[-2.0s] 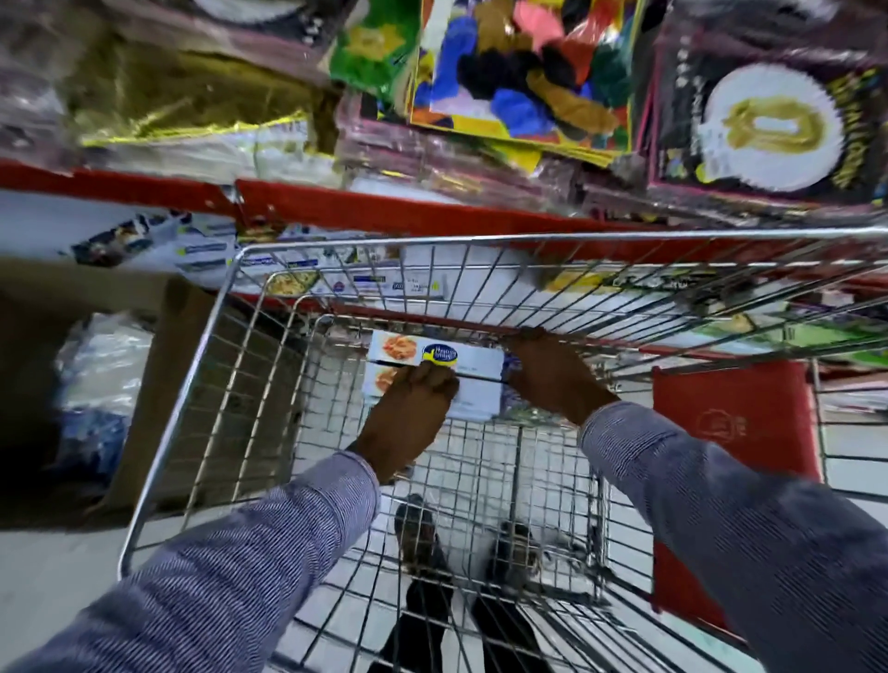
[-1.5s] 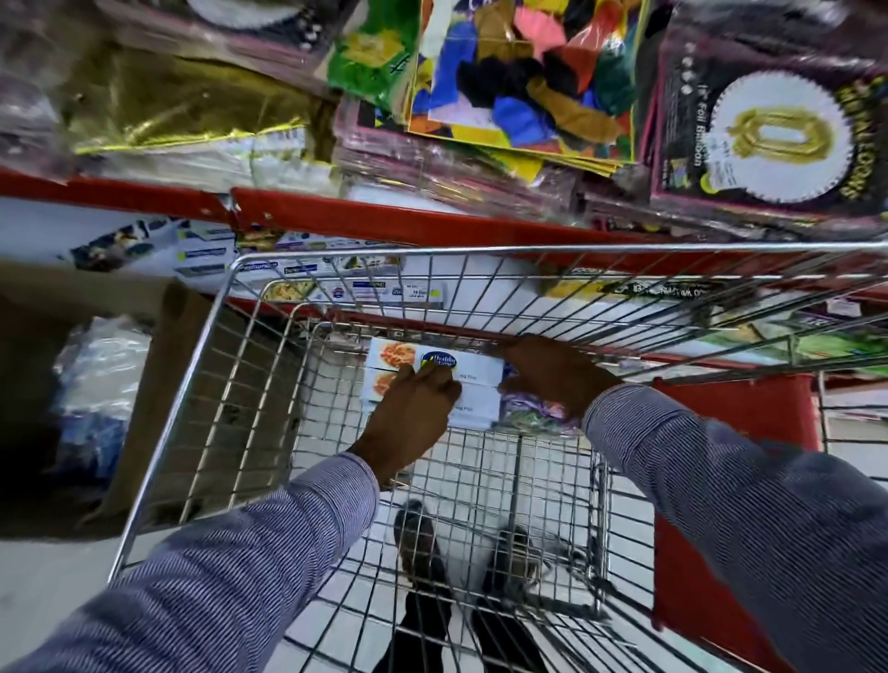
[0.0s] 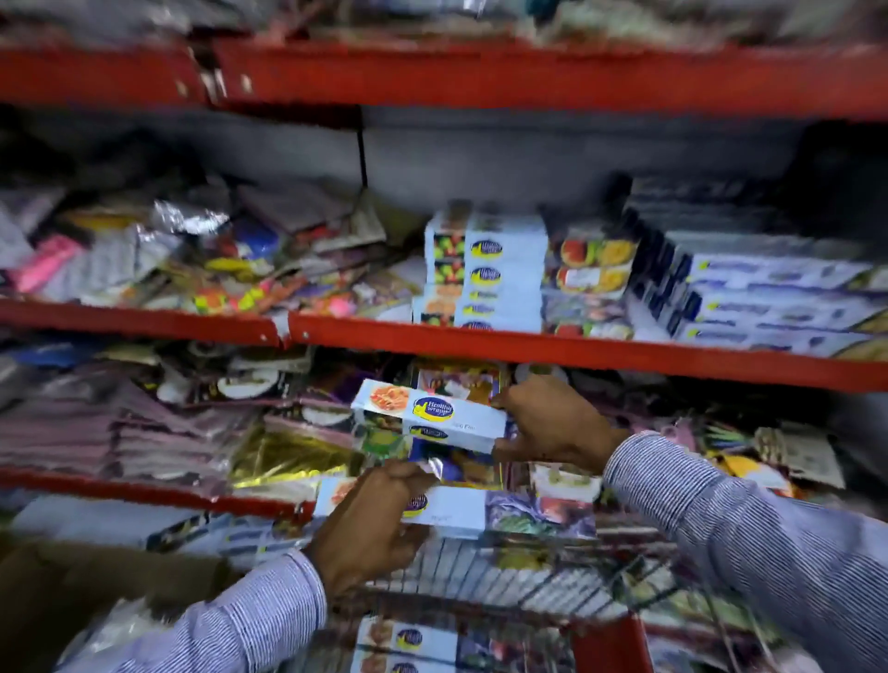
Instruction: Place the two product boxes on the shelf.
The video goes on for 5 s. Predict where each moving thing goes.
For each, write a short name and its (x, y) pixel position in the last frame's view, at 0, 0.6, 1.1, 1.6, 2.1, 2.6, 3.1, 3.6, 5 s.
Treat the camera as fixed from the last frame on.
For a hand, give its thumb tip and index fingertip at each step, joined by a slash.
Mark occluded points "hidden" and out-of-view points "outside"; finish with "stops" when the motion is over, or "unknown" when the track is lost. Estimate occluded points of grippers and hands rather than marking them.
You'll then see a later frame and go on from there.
white cling film box: (455, 509) (521, 306) (523, 284) (529, 292) stops
white cling film box: (472, 423) (536, 248) (530, 260) (533, 268) (532, 273) (531, 271) (531, 272) (536, 272) (530, 264)
left hand: (429, 533)/(444, 477) (494, 323)/(502, 280) (506, 292)/(504, 257) (512, 289)/(507, 260) (513, 288)/(500, 253) (509, 285)/(511, 246) (512, 287)/(518, 253) (515, 288)/(517, 256) (499, 390)/(498, 329)
right hand: (489, 447)/(498, 415) (565, 264)/(590, 250) (567, 267)/(558, 257) (564, 267)/(571, 269) (528, 285)/(554, 277) (531, 285)/(543, 274) (539, 290)/(537, 256) (544, 285)/(535, 251) (522, 367)/(540, 309)

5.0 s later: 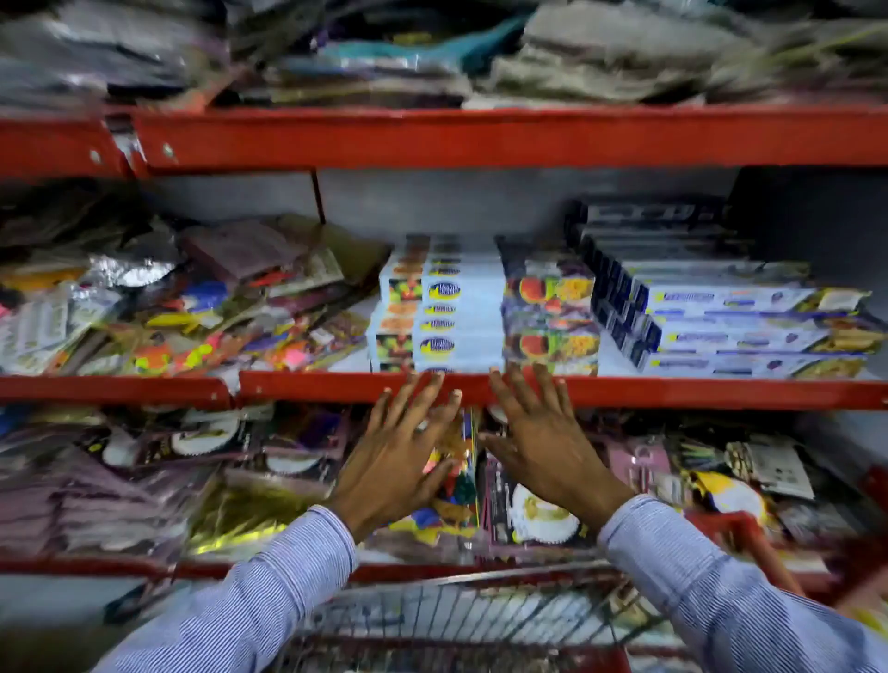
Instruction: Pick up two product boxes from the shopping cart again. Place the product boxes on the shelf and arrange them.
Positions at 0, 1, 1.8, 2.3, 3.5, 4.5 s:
white cling film box: hidden outside outside (404, 661) (472, 326) (492, 317)
white cling film box: hidden outside outside (419, 543) (482, 291) (493, 286)
left hand: (459, 459)/(455, 393) outside outside outside/(375, 634) (441, 333)/(441, 294) (463, 315)/(458, 291)
right hand: (482, 432)/(496, 368) outside outside (445, 572)/(450, 534) (527, 303)/(518, 283) (499, 302)/(519, 304)

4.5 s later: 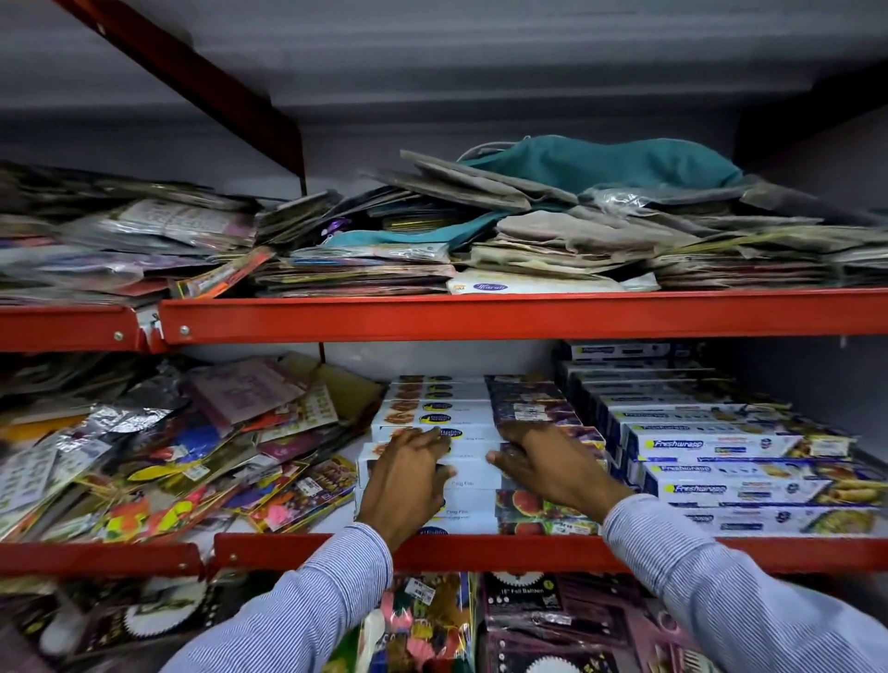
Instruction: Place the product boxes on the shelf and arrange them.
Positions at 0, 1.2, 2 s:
left hand: (453, 465)/(449, 439) (451, 465)/(438, 434) (461, 501)/(437, 438)
right hand: (489, 454)/(509, 453) (491, 465)/(492, 429) (507, 498)/(534, 439)

